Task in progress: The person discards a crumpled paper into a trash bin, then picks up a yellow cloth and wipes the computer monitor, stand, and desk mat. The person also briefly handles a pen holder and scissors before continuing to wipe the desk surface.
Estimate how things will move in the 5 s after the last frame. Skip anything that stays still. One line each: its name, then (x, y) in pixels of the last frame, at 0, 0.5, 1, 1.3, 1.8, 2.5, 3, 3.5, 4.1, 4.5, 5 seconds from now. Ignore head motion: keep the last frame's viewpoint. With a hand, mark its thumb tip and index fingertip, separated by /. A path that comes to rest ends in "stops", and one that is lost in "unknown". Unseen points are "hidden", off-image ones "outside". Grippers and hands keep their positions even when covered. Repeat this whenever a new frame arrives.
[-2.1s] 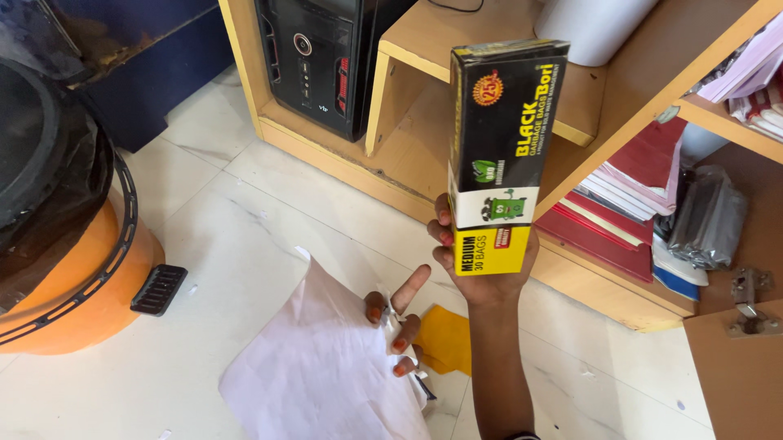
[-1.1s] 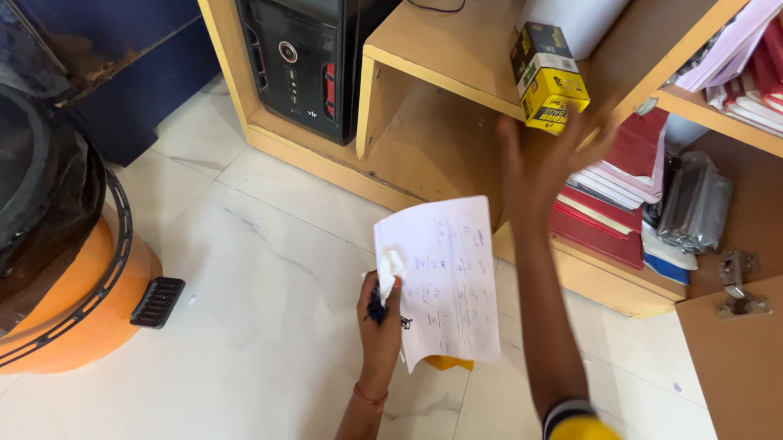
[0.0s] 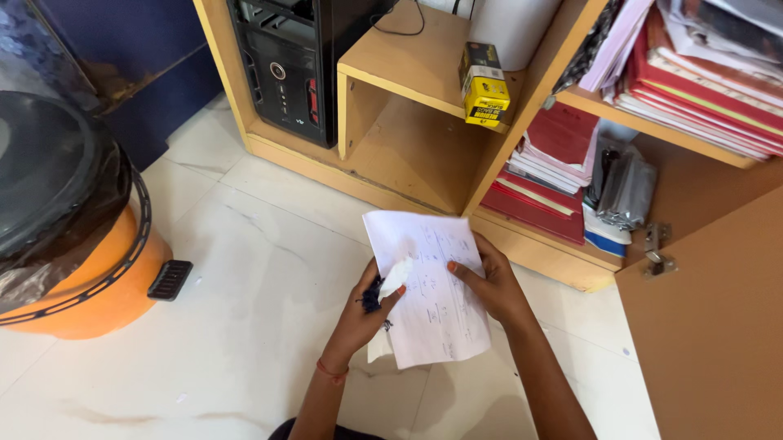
written paper sheet with scraps: (425, 288) (461, 327) (560, 241) (575, 226) (546, 186) (541, 215) hidden hidden hidden hidden hidden
left hand: (400, 288)/(390, 250) (421, 287)/(426, 274) (502, 187)/(507, 168) (529, 180)/(522, 158) (504, 175)/(503, 158) (485, 192)/(486, 173) outside unknown
right hand: (450, 268)/(453, 237) (496, 296)/(487, 285) (598, 230)/(594, 220) (611, 190)/(611, 177) (578, 191)/(570, 190) (592, 208)/(594, 200) outside unknown

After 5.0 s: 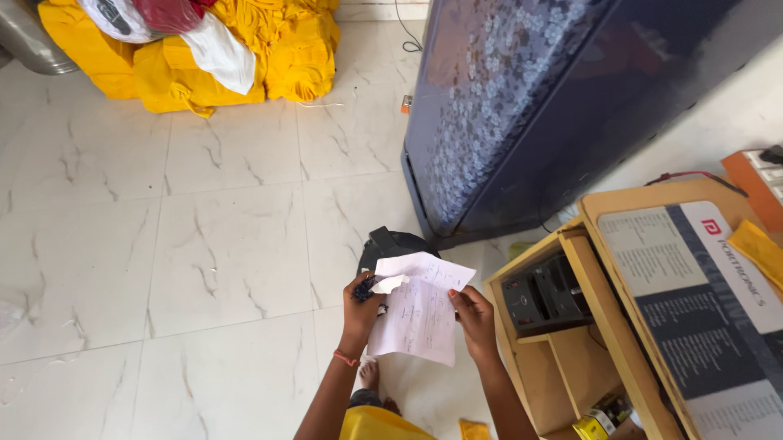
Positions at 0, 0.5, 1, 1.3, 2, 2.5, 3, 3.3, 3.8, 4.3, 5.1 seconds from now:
written paper sheet with scraps: (416, 307) (416, 252) (426, 214) (430, 213) (421, 261) (415, 281) (400, 285) (400, 282) (391, 289) hidden hidden
left hand: (383, 291)/(384, 277) (387, 237)/(387, 223) (397, 205)/(395, 192) (402, 210)/(397, 199) (401, 265)/(396, 260) (401, 287)/(391, 285) (380, 284)/(371, 285) (371, 281)/(368, 279) (376, 287)/(367, 283) (387, 297)/(382, 296) (521, 386)/(520, 382)
right hand: (453, 293)/(447, 289) (448, 241)/(442, 237) (450, 205)/(444, 205) (453, 206)/(448, 210) (443, 265)/(439, 264) (436, 283)/(433, 280) (422, 296)/(419, 292) (418, 292)/(417, 286) (421, 293)/(418, 291) (434, 302)/(429, 302) (535, 410)/(534, 404)

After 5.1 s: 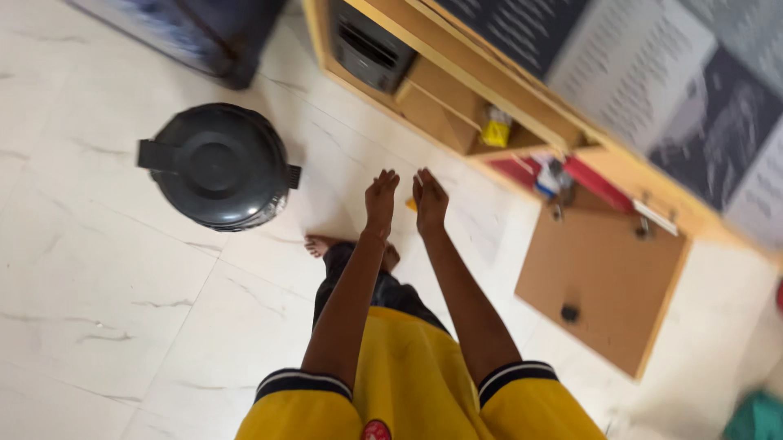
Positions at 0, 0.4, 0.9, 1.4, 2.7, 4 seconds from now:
wooden cabinet door: (602, 284) (602, 284) (651, 256) (627, 261) (609, 220) (611, 168)
left hand: (395, 181)/(395, 173) (506, 212)/(505, 205) (585, 274)/(587, 268) (573, 279)/(576, 272) (587, 254)/(588, 247) (572, 140)/(578, 131)
right hand: (426, 182)/(423, 173) (543, 239)/(539, 231) (681, 322)/(724, 329) (655, 323)/(686, 317) (595, 230)/(608, 240) (604, 166)/(619, 140)

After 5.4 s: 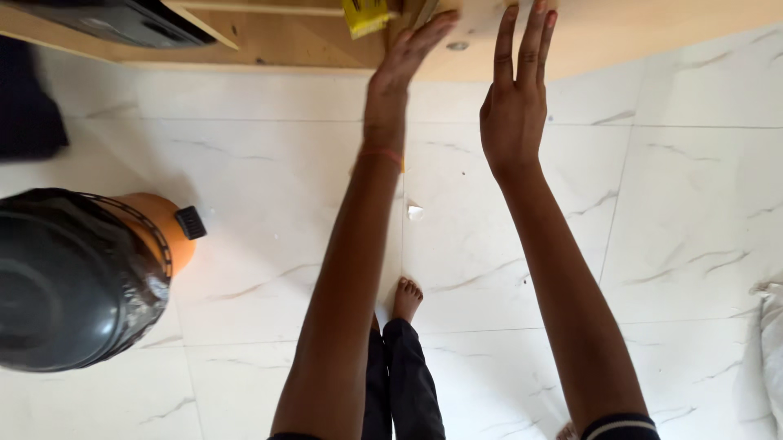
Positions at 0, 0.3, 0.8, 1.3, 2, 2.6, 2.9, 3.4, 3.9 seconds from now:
wooden cabinet door: (575, 34) outside outside outside outside outside outside outside hidden
yellow cloth: (391, 157) (391, 157) (397, 152) (391, 169) (329, 297) hidden hidden hidden hidden
left hand: (410, 61)/(452, 21) (329, 135)/(381, 95) (378, 173)/(377, 157) (366, 181)/(368, 181) (295, 293)/(302, 288) unknown
right hand: (527, 86)/(507, 15) (462, 138)/(440, 101) (398, 179)/(394, 162) (400, 193)/(392, 181) (367, 306)/(369, 291) unknown

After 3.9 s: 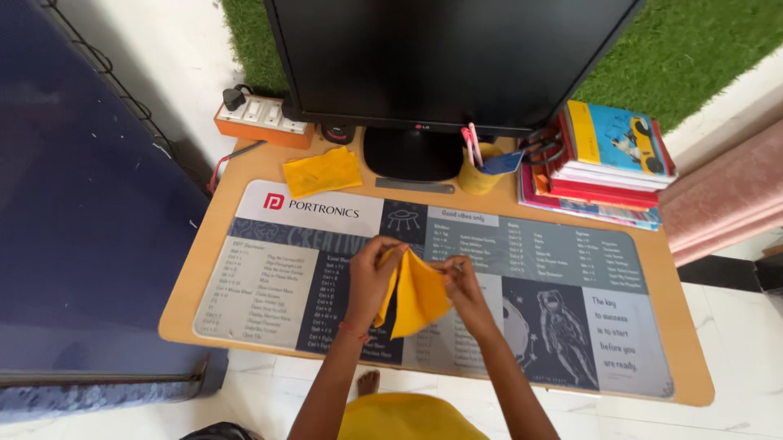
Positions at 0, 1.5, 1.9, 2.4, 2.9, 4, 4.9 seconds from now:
yellow cloth: (414, 293) (430, 155) (429, 150) (433, 175) (446, 155) (436, 172) (417, 157)
left hand: (402, 249)/(402, 247) (405, 179)/(403, 156) stops
right hand: (442, 280)/(446, 268) (420, 165)/(433, 162) (421, 154)/(438, 146) (434, 150)/(451, 143) (428, 156)/(451, 150) (436, 151)/(449, 147) (409, 163)/(416, 147)

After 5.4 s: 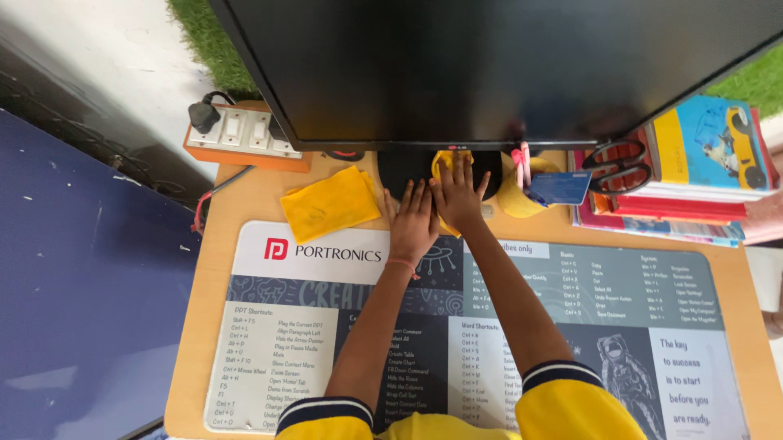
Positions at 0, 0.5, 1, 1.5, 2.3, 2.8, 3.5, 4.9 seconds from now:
yellow cloth: (448, 177) (482, 176) (451, 171) (437, 175) (410, 172) (456, 158) (405, 155) (427, 166)
left hand: (432, 209)/(427, 186) (431, 212)/(428, 190) (432, 211)/(427, 190) (428, 211)/(411, 193) (404, 202)/(390, 190) (404, 202)/(391, 189) stops
right hand: (433, 182)/(445, 157) (454, 171)/(490, 159) (430, 157)/(457, 141) (433, 186)/(426, 167) (420, 198)/(403, 175) (414, 148)/(413, 130) (403, 160)/(397, 150) (402, 177)/(400, 156)

